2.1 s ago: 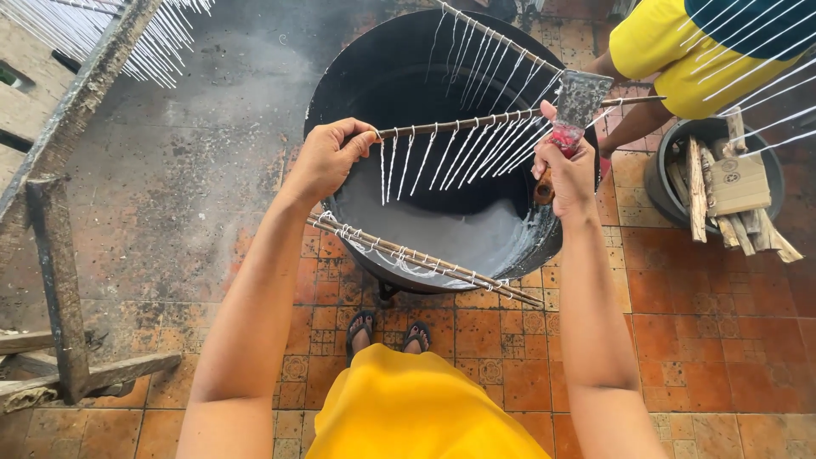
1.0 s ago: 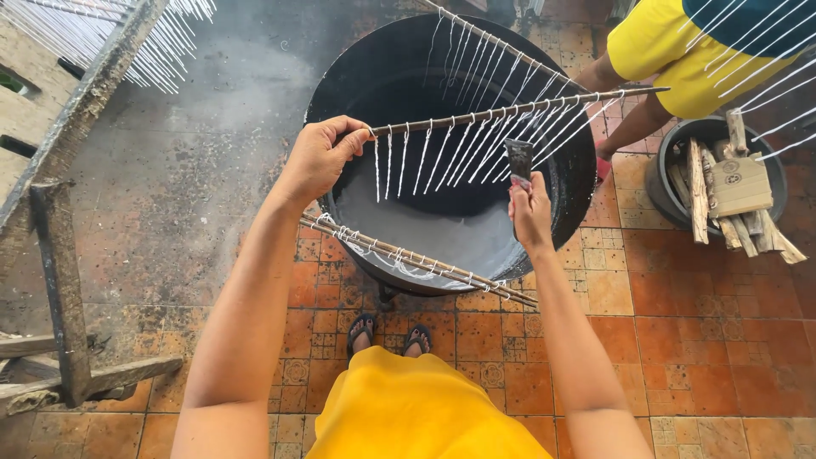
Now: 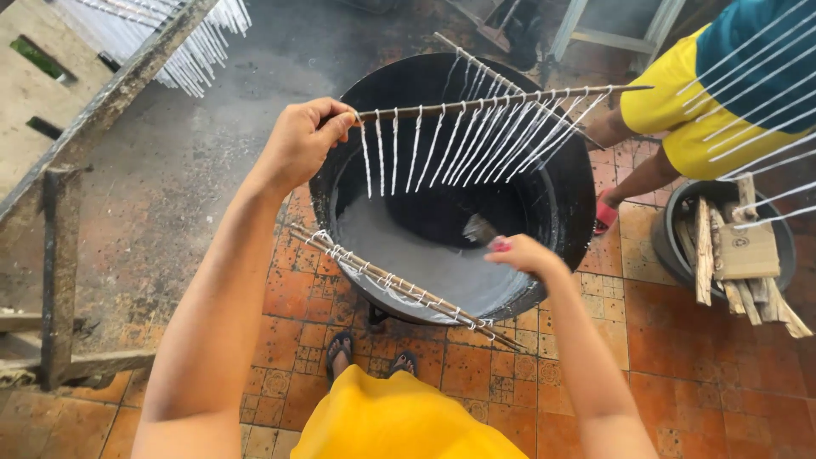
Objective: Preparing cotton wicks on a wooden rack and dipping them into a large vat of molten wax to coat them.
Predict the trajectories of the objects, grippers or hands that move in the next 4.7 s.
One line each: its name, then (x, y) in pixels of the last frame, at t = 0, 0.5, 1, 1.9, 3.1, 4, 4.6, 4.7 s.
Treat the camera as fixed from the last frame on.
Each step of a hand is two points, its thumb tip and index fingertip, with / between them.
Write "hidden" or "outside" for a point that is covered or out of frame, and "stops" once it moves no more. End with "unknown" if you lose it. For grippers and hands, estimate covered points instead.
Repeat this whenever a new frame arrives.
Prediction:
metal scraper with red and wooden handle: (490, 237) (590, 43) outside outside (155, 34) (136, 19) stops
wooden rod with cotton wicks: (495, 102) (368, 4) (28, 23) outside (80, 26) (83, 8) stops
left hand: (350, 117)/(358, 123) (109, 61)/(122, 72) outside outside outside outside outside outside
right hand: (487, 262)/(497, 269) (564, 2)/(578, 14) outside outside (147, 28)/(151, 30) (130, 17)/(133, 19) stops

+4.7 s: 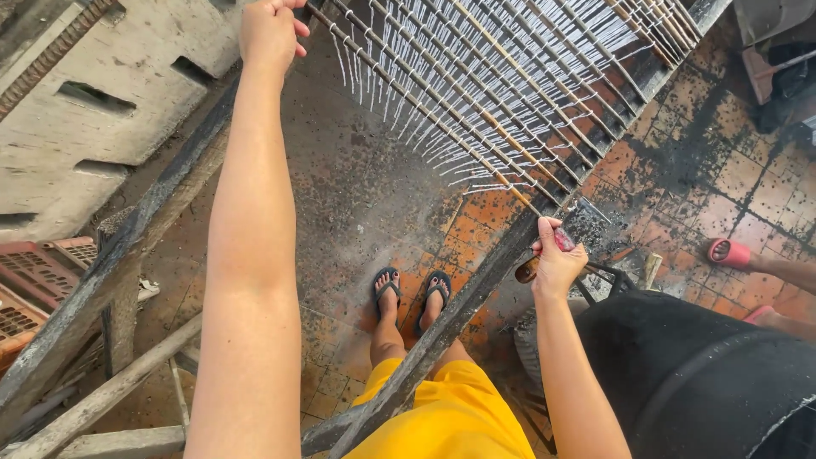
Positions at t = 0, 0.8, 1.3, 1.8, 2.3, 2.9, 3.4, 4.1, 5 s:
metal scraper with red and wooden handle: (562, 241) (555, 250) (558, 235) (559, 235) (561, 245) (557, 407) outside outside outside
left hand: (278, 16)/(305, 8) (255, 20)/(275, 2) (290, 218)/(301, 202) (290, 253)/(298, 237) (301, 256)/(309, 242) (403, 297)/(399, 302) outside outside outside
right hand: (544, 219)/(552, 230) (550, 225)/(545, 230) (531, 220)/(544, 214) (536, 219)/(543, 216) (539, 226)/(550, 220) (538, 395)/(539, 385) outside outside outside

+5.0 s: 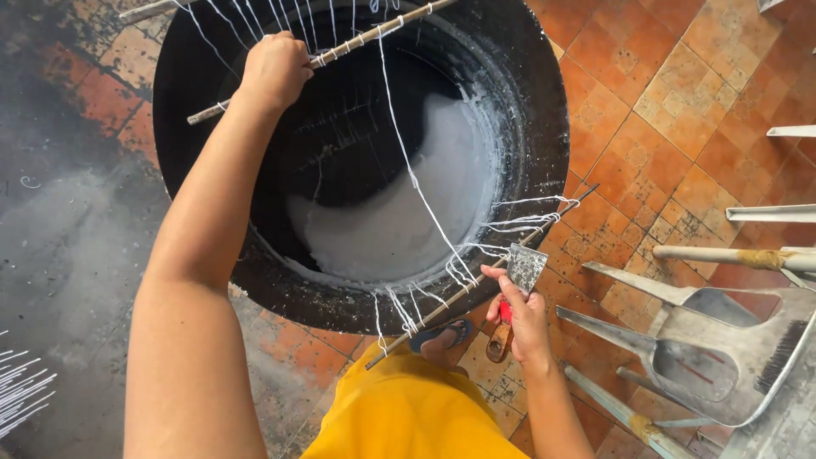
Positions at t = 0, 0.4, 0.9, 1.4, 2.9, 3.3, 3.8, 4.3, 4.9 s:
metal scraper with red and wooden handle: (515, 293) (527, 252) (495, 261) (500, 271) (496, 270) (505, 262) (579, 143) (537, 21) (552, 65)
wooden rod with cotton wicks: (325, 57) (335, 60) (353, 63) (381, 115) (388, 114) (389, 114) (379, 106) (421, 131) (417, 188)
left hand: (308, 72)/(302, 68) (319, 75)/(314, 69) (323, 87)/(319, 86) (351, 147)/(345, 149) (356, 145)/(353, 145) (355, 147)/(353, 148) (353, 125)/(349, 116) (367, 130)/(362, 121) (380, 168)/(373, 163)
right hand: (502, 278)/(485, 271) (519, 254)/(522, 235) (485, 263)/(493, 244) (491, 269)/(492, 253) (489, 269)/(487, 256) (495, 259)/(488, 259) (541, 147)/(535, 133) (523, 53)/(514, 55) (551, 87)/(549, 75)

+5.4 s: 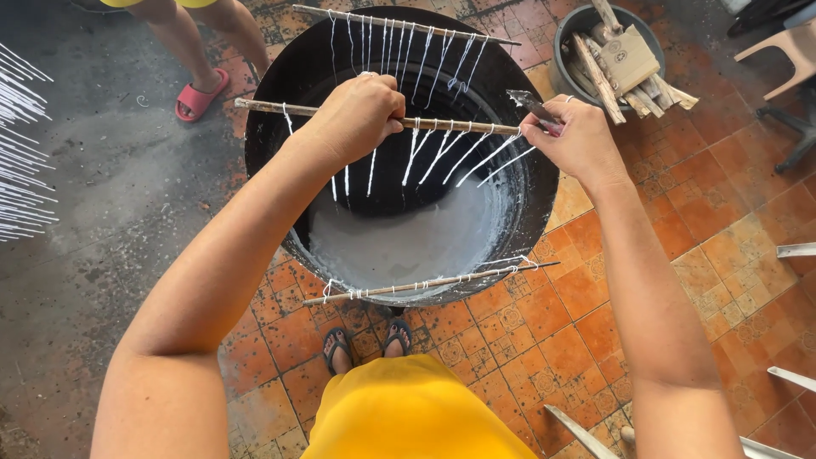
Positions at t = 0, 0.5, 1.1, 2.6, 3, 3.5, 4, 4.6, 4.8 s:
metal scraper with red and wooden handle: (538, 112) (529, 123) stops
left hand: (399, 127)/(397, 122) (398, 131)/(395, 129) (412, 134)/(408, 137) (407, 133)/(407, 110) (326, 122)/(329, 105) (346, 122)/(347, 102) (359, 127)/(364, 117) (368, 137)/(362, 128) (366, 133)/(366, 133)
right hand: (524, 128)/(521, 129) (517, 140)/(514, 129) (508, 147)/(509, 135) (503, 148)/(505, 138) (509, 146)/(509, 135) (517, 151)/(517, 140) (516, 154)/(518, 142) (510, 151)/(510, 142) (510, 152)/(512, 142)

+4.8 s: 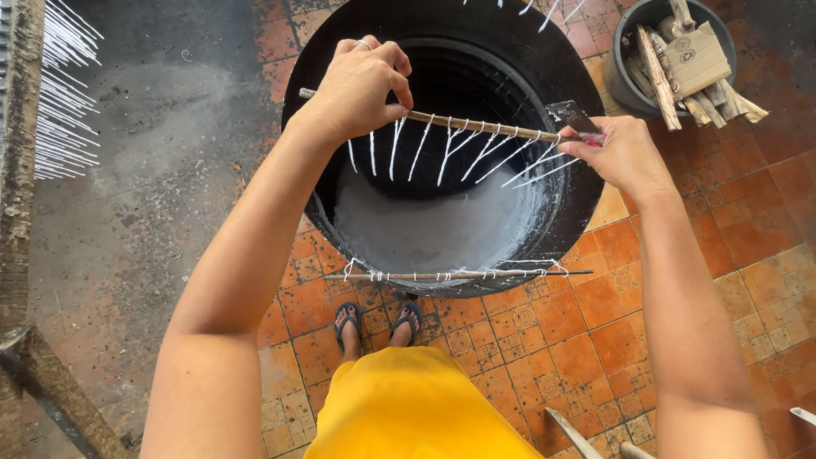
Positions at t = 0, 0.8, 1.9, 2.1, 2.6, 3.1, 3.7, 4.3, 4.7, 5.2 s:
metal scraper with red and wooden handle: (579, 124) (584, 119) (563, 140) (542, 156) (505, 188) (524, 107) (472, 169) (501, 132) (465, 169) (486, 175)
wooden rod with cotton wicks: (456, 122) (469, 119) (496, 102) (514, 84) (525, 44) (513, 52) (525, 58) (521, 76) (535, 80) (542, 79)
left hand: (407, 112)/(407, 112) (352, 96)/(358, 88) (339, 92)/(339, 106) (340, 83)/(343, 98) (334, 51)/(338, 74) (331, 64)/(335, 82) (330, 78)/(335, 98) (330, 97)/(335, 115) (339, 102)/(341, 121) (355, 100)/(355, 119)
right hand: (558, 150)/(561, 139) (568, 145)/(567, 136) (555, 153)/(561, 151) (537, 166)/(542, 165) (505, 193)/(510, 192) (517, 121)/(520, 120) (478, 181)/(484, 178) (491, 153)/(496, 149) (468, 185)/(472, 182) (482, 197)/(488, 200)

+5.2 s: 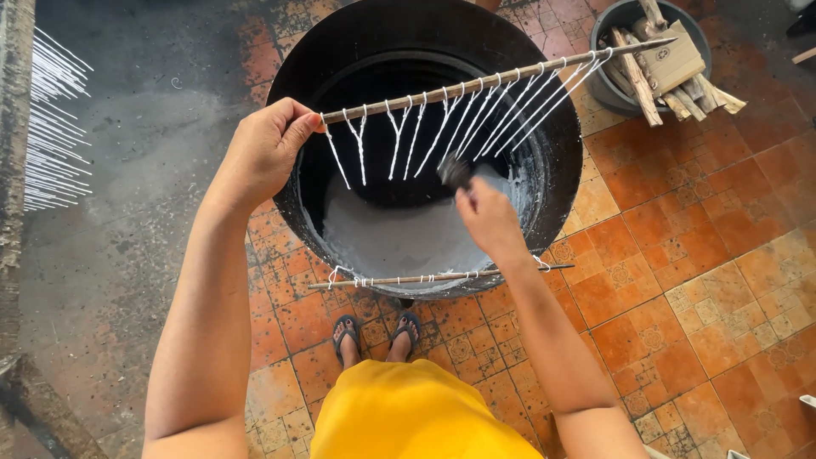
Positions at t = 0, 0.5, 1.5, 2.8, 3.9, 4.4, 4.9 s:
metal scraper with red and wooden handle: (458, 177) (452, 144) (429, 138) (393, 149) (490, 188) (481, 146) (549, 132)
wooden rod with cotton wicks: (491, 80) (495, 82) (501, 71) (505, 77) (518, 83) stops
left hand: (314, 110)/(318, 129) (324, 110)/(325, 130) (326, 113)/(332, 131) (338, 124)/(345, 139) (342, 121)/(346, 138) (350, 123)/(352, 141) (349, 122)/(349, 139)
right hand: (455, 198)/(462, 201) (451, 159)/(457, 158) (427, 153)/(434, 154) (396, 162)/(400, 165) (466, 209)/(482, 226) (459, 168)/(463, 176) (505, 135)/(515, 145)

